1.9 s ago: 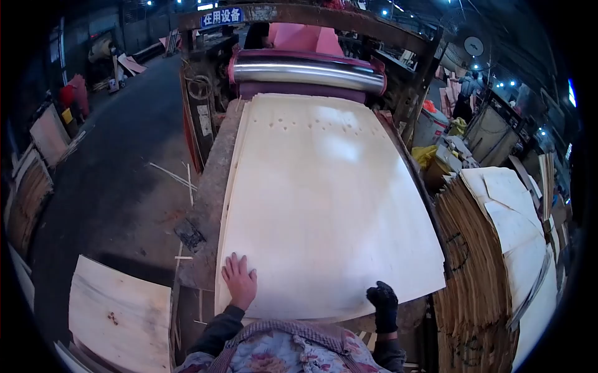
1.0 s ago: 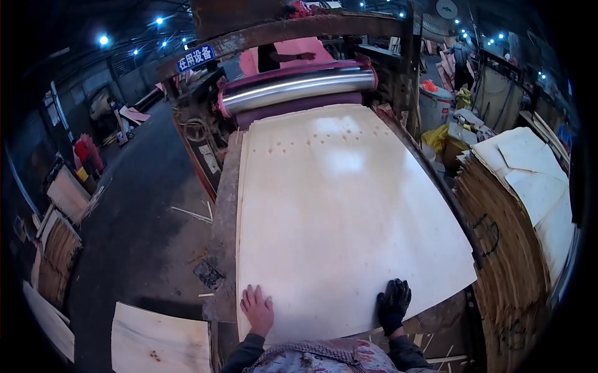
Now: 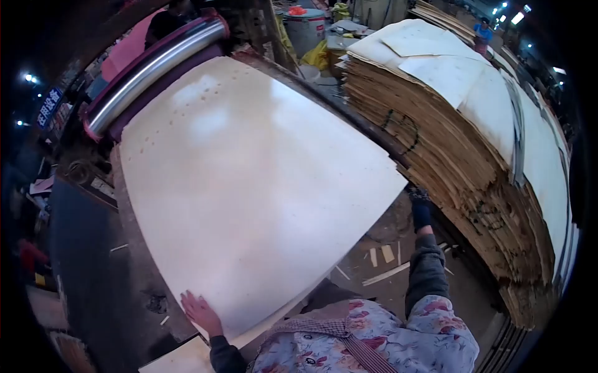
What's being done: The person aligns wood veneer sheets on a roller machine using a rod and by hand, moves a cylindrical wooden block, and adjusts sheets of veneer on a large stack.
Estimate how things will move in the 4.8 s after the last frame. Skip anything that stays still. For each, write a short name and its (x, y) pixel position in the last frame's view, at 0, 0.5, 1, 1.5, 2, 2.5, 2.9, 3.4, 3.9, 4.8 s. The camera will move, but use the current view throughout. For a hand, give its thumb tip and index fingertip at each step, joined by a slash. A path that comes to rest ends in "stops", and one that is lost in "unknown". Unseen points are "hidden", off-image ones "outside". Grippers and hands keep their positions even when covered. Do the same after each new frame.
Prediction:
long dark rod: (344, 114) (349, 116) (361, 93) (296, 120) (285, 173) (212, 133) (157, 104) (151, 91) (156, 97) (139, 43)
left hand: (201, 299)/(189, 293) (233, 294)/(221, 291) (359, 139)/(349, 137) (347, 143)/(343, 150) (338, 322)/(313, 317) unknown
right hand: (414, 194)/(415, 187) (414, 165)/(407, 165) (420, 137)/(414, 142) (344, 121)/(326, 141) (276, 150)/(277, 153) unknown

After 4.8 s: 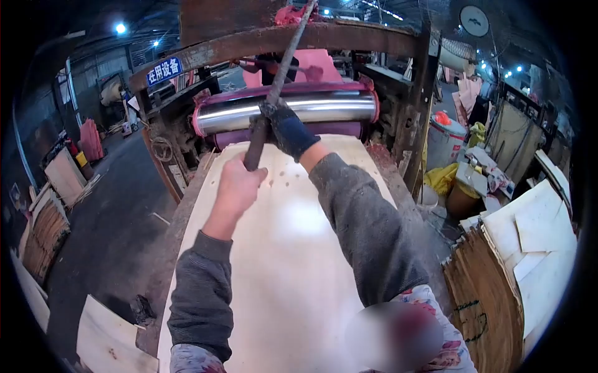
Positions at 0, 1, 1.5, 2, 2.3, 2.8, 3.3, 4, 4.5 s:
long dark rod: (279, 82) (285, 95) (289, 79) (298, 50) (300, 78) (303, 83) (330, 78) (339, 92) (310, 94)
left hand: (265, 170)/(259, 165) (254, 210)/(245, 175) (238, 194)/(235, 164) (262, 190)/(252, 145) (292, 215)/(275, 187) (307, 165)/(301, 163) (357, 143)/(350, 140) (366, 174)/(359, 170) (337, 189)/(329, 185)
right hand: (263, 105)/(265, 106) (371, 266)/(356, 250) (408, 269)/(388, 259) (313, 54)/(293, 66) (292, 81)/(290, 86) (294, 84)/(294, 88) (328, 88)/(326, 89) (338, 116)/(331, 106) (302, 112)/(299, 105)

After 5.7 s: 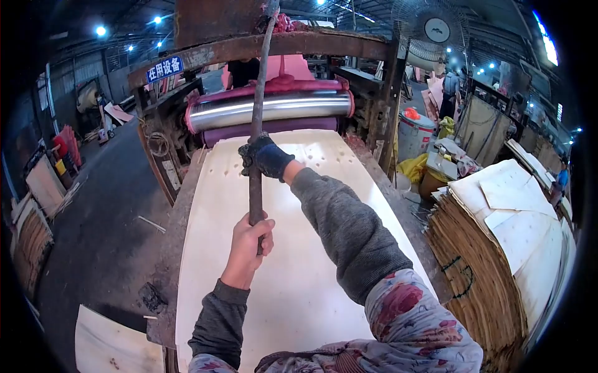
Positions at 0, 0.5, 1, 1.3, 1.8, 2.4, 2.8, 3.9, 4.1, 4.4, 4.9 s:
long dark rod: (258, 107) (259, 120) (255, 180) (295, 231) (407, 249) (425, 235) (408, 233) stops
veneer sheet with row of small knots: (292, 219) (292, 219) (292, 219) (292, 219) (292, 219) (292, 219) (280, 243) (284, 191) (264, 171) stops
plain pale veneer sheet: hidden hidden hidden hidden hidden hidden hidden (283, 316) (283, 316) (278, 282) (262, 274)
left hand: (271, 223)/(266, 218) (277, 240)/(270, 234) (260, 352)/(247, 344) outside (431, 327)/(421, 321) (258, 359)/(246, 350) (194, 348)/(178, 340) (207, 342)/(186, 329) (199, 340)/(185, 327) (181, 335)/(175, 319) (161, 331)/(156, 316)
right hand: (240, 148)/(246, 148) (244, 166)/(250, 161) (245, 284)/(234, 279) (286, 331)/(278, 334) (412, 269)/(409, 270) (450, 294)/(451, 285) (325, 367)/(314, 370) (286, 264)/(279, 263) (278, 308)/(269, 306) (288, 369)/(277, 371) (314, 370)/outside

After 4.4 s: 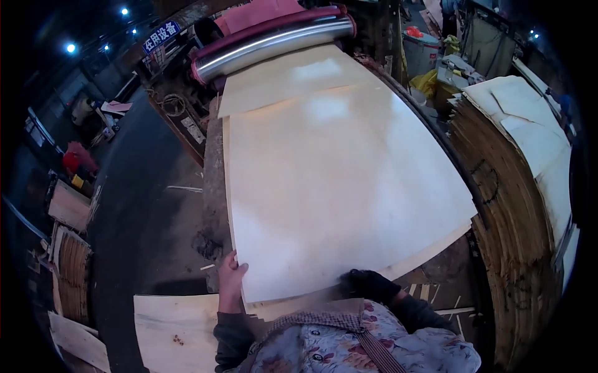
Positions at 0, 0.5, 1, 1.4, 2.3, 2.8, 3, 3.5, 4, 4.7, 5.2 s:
plain pale veneer sheet: (332, 177) (320, 164) (321, 104) (286, 81) hidden hidden hidden hidden hidden hidden hidden
veneer sheet with scattered knots: hidden hidden (344, 209) (321, 167) (312, 120) (281, 89) (281, 89) (281, 89) hidden hidden hidden
veneer sheet with streaked knots: hidden hidden hidden hidden (324, 242) (326, 184) (312, 172) (295, 157) (310, 107) (248, 85) (248, 85)
veneer sheet with streaked knots: hidden hidden hidden hidden hidden hidden hidden hidden (329, 224) (318, 174) (312, 163)
left hand: (246, 265)/(237, 250) (225, 270)/(217, 256) (266, 277)/(244, 271) (236, 276)/(233, 270) (259, 276)/(243, 267) (252, 277)/(242, 267) (244, 274)/(237, 262) (226, 274)/(220, 260) (268, 279)/(247, 270) (249, 282)/(246, 269) (256, 281)/(248, 269)
right hand: (355, 272)/(344, 277) (379, 265)/(373, 272) (345, 173)/(337, 171) (333, 260)/(325, 260) (346, 205)/(342, 213) (326, 226)/(317, 223) (334, 262)/(324, 266) (366, 248)/(360, 255) (340, 180)/(334, 182) (349, 267)/(339, 271) (356, 262)/(346, 270)

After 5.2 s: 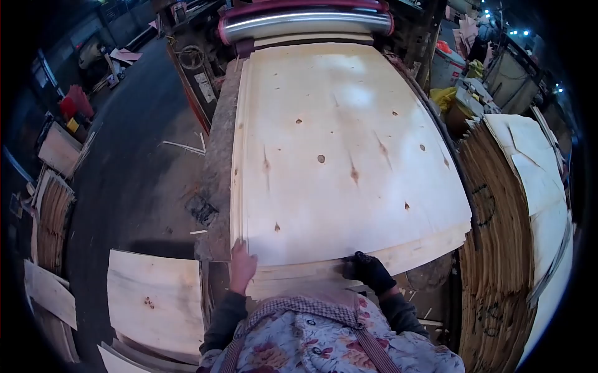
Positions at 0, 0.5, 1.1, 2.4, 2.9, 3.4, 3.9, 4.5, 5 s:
veneer sheet with streaked knots: (338, 145) (345, 141) (344, 97) hidden hidden hidden hidden hidden hidden
split pale veneer sheet: hidden hidden (338, 210) (374, 117) (355, 80) (369, 35) (369, 35) hidden hidden
pale veneer sheet with short cracks: hidden hidden hidden hidden (329, 205) (350, 159) (362, 128) (361, 83) (344, 38)
veneer sheet with few dark knots: hidden hidden hidden hidden hidden hidden (325, 263) (325, 263) (354, 153)
left hand: (252, 256)/(246, 241) (251, 248)/(242, 227) (269, 250)/(244, 237) (235, 234)/(230, 217) (266, 250)/(244, 236) (247, 246)/(242, 226) (238, 247)/(231, 232) (259, 257)/(246, 246) (250, 247)/(241, 232)
right hand: (361, 253)/(349, 259) (368, 247)/(357, 259) (351, 164)/(346, 166) (346, 228)/(341, 222) (331, 145)/(328, 145) (343, 262)/(333, 264) (359, 240)/(357, 243) (347, 170)/(340, 166) (355, 259)/(344, 268)

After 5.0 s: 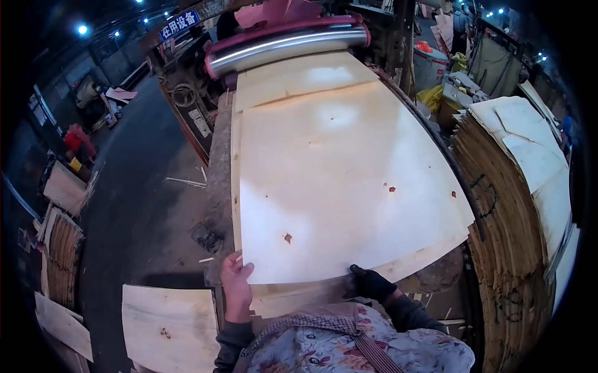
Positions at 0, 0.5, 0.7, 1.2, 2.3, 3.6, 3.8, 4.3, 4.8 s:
veneer sheet with few dark knots: (336, 168) (336, 140) (335, 126) (317, 94) hidden hidden hidden hidden hidden
veneer sheet with two tape strips: hidden (330, 267) (330, 267) (336, 184) (331, 124) (289, 63) hidden hidden hidden
veneer sheet with long brown stripes: hidden hidden hidden hidden (343, 249) (331, 162) (332, 158) (328, 148) (319, 108)
left hand: (251, 266)/(242, 253) (253, 272)/(242, 263) (275, 280)/(252, 268) (265, 278)/(250, 266) (274, 279)/(251, 265) (259, 276)/(252, 265) (261, 272)/(253, 265) (238, 231)/(228, 215) (267, 262)/(245, 251)
right hand: (355, 268)/(346, 278) (356, 234)/(349, 242) (347, 199)/(341, 203) (332, 232)/(324, 232) (342, 203)/(336, 204) (362, 276)/(354, 283) (360, 274)/(354, 279) (361, 245)/(352, 255) (331, 171)/(325, 174)

